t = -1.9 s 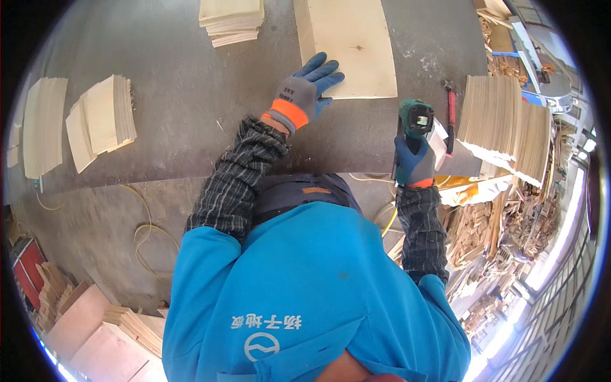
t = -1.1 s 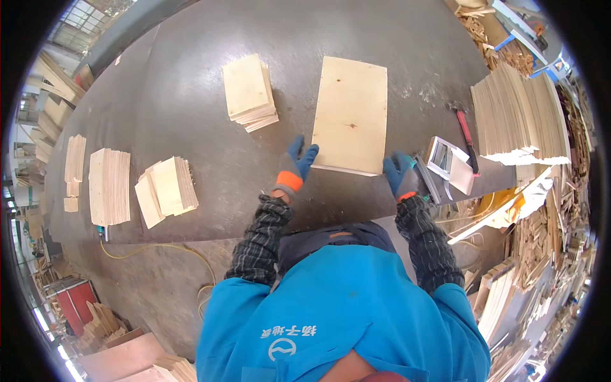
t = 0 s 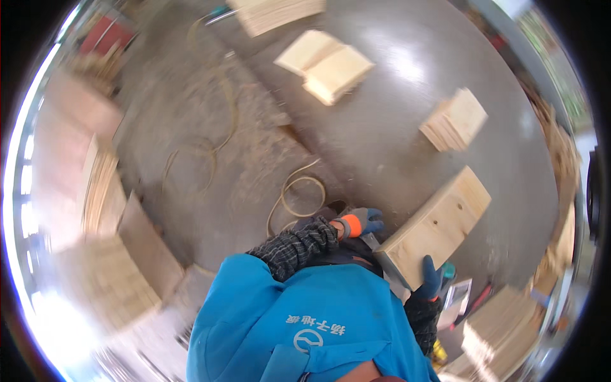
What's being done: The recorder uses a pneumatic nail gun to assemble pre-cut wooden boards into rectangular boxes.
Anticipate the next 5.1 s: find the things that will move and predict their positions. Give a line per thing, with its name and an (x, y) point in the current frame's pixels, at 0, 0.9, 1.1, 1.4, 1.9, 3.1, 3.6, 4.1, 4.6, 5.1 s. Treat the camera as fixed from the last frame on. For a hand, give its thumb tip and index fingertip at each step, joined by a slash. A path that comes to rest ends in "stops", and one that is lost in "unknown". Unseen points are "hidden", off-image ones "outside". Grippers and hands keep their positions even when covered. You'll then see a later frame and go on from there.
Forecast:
open plywood box: (434, 227) (236, 222) (190, 232) (139, 254) (113, 275) (54, 308) (54, 302) stops
left hand: (383, 224)/(383, 212) (231, 281)/(227, 274) (207, 287)/(203, 278) (149, 295)/(147, 288) (122, 281)/(121, 288) (57, 314)/(58, 314) (59, 306)/(56, 307) (56, 306)/(61, 307) stops
right hand: (431, 258)/(429, 242) (252, 267)/(256, 253) (201, 266)/(204, 253) (158, 280)/(152, 261) (132, 285)/(129, 280) (56, 296)/(54, 299) stops

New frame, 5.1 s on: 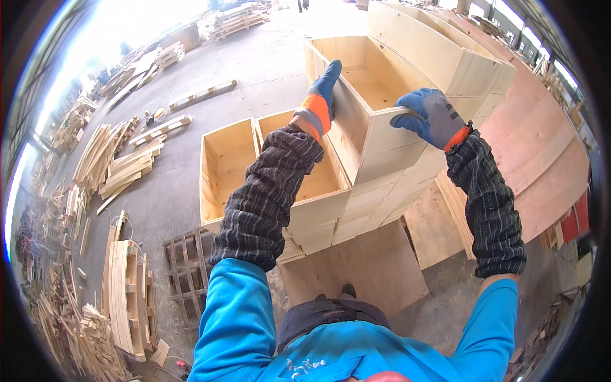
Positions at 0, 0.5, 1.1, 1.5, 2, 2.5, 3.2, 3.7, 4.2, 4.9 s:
left hand: (339, 61)/(339, 81) (286, 79)/(299, 66) (113, 360)/(95, 329) unknown
right hand: (396, 123)/(404, 108) (488, 132)/(489, 113) (385, 255)/(385, 242) (358, 291)/(355, 280) (349, 323)/(346, 313) (307, 374)/(304, 367) outside outside outside outside

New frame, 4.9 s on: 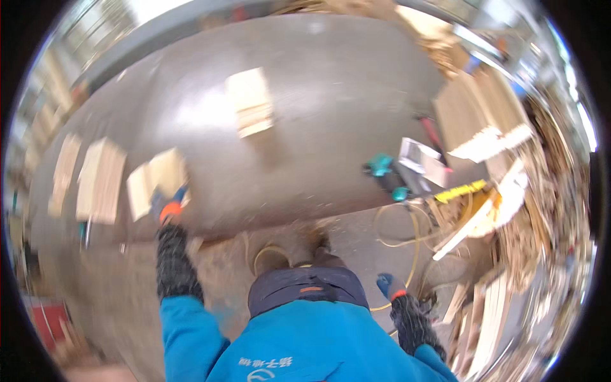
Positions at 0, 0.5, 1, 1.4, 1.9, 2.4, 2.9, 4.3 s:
small plywood end board: (167, 171) (177, 176) (182, 172) (225, 185) (285, 182) (320, 156) (305, 162) (285, 163)
long plywood side board: hidden (489, 101) (489, 101) (489, 101) (487, 94) (398, 76) (286, 80) (277, 117)
left hand: (183, 188)/(158, 187) (184, 188)/(160, 186) (175, 186)/(167, 187) (212, 199)/(211, 201) (265, 194)/(262, 191) (312, 167)/(313, 154) (301, 173)/(304, 161) (290, 170)/(289, 160)
right hand: (380, 281)/(383, 275) (406, 244)/(409, 239) (488, 153)/(498, 149) (490, 126)/(502, 124) (505, 121)/(505, 123) (435, 105)/(430, 105) (325, 112)/(325, 98) (312, 136)/(315, 130)

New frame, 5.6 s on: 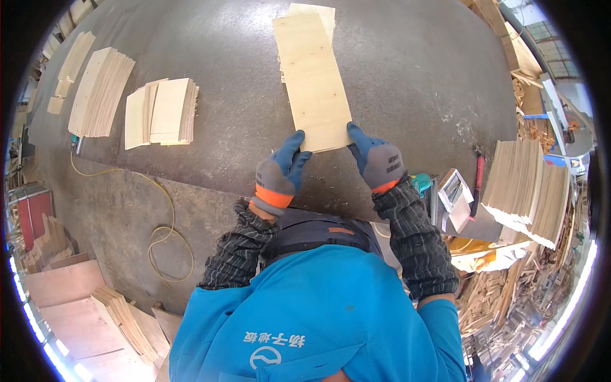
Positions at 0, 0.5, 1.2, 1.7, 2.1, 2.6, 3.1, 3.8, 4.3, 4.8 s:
teal pneumatic nail gun: (423, 189) (423, 189) (423, 189) (423, 189) (423, 189) (419, 194) (429, 200) (402, 177) stops
left hand: (307, 155)/(300, 133) (306, 153)/(305, 140) (302, 158)/(305, 144) (315, 161)/(307, 141) (325, 156)/(328, 143) (327, 155)/(328, 143) (331, 156)/(332, 145) stops
right hand: (356, 147)/(355, 126) (354, 145)/(353, 128) (357, 151)/(353, 131) (359, 151)/(354, 131) (355, 154)/(347, 132) (404, 203)/(428, 185) (420, 202)/(430, 191) (389, 193)/(387, 185) (384, 188)/(381, 176) (390, 186)/(386, 174)

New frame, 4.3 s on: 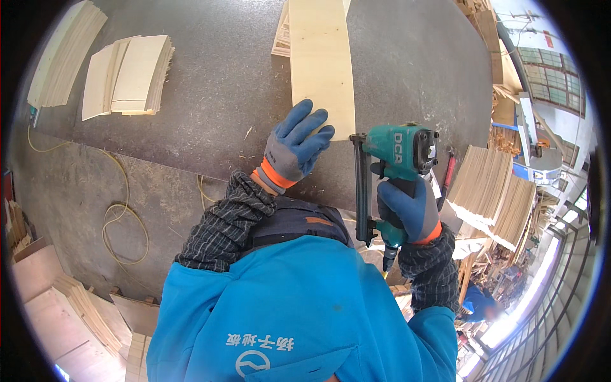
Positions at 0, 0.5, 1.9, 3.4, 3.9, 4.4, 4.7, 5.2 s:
teal pneumatic nail gun: (396, 174) (402, 174) (355, 172) (380, 172) (385, 173) (395, 179) (385, 178) (393, 182)
long plywood side board: (322, 64) (322, 64) (322, 59) (320, 62) (321, 61) (323, 61) (319, 58) (408, 161)
left hand: (327, 143)/(333, 132) (325, 142)/(331, 131) (303, 145)/(304, 129) (303, 143)/(301, 126) (303, 142)/(302, 126) (292, 128)/(266, 92) (295, 103)/(290, 92) (332, 160)/(342, 144)
right hand: (385, 187)/(377, 172) (392, 186)/(384, 171) (348, 190)/(339, 170) (372, 183)/(365, 170) (374, 184)/(368, 173) (390, 182)/(398, 173) (383, 184)/(392, 173) (452, 187)/(437, 167)

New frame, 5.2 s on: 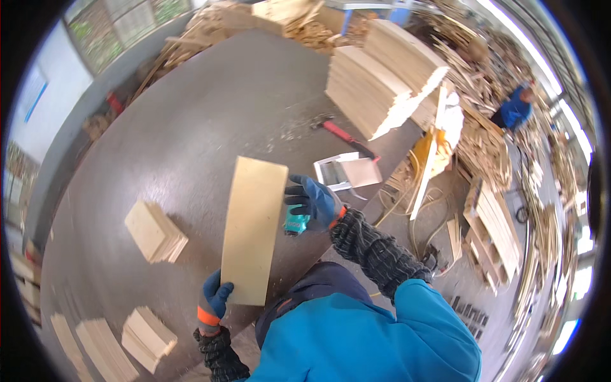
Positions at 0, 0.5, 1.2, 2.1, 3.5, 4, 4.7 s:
small plywood end board: hidden hidden (216, 184) (202, 199) hidden hidden (186, 199)
long plywood side board: (254, 231) (280, 239) (259, 177) (241, 198) (221, 222) (218, 220) (217, 214)
small plywood end board: (155, 330) (155, 330) (155, 330) (158, 311) (258, 275) (254, 271) hidden
left hand: (231, 284)/(230, 268) (206, 247)/(202, 232) (172, 337)/(156, 353) (163, 337)/(165, 323) (258, 276)/(253, 270) (253, 268)/(249, 260) (249, 263)/(248, 258)
right hand: (304, 182)/(291, 184) (330, 214)/(324, 216) (315, 199)/(305, 198) (296, 217)/(284, 215) (266, 260)/(264, 231) (271, 255)/(258, 232) (272, 247)/(257, 227)

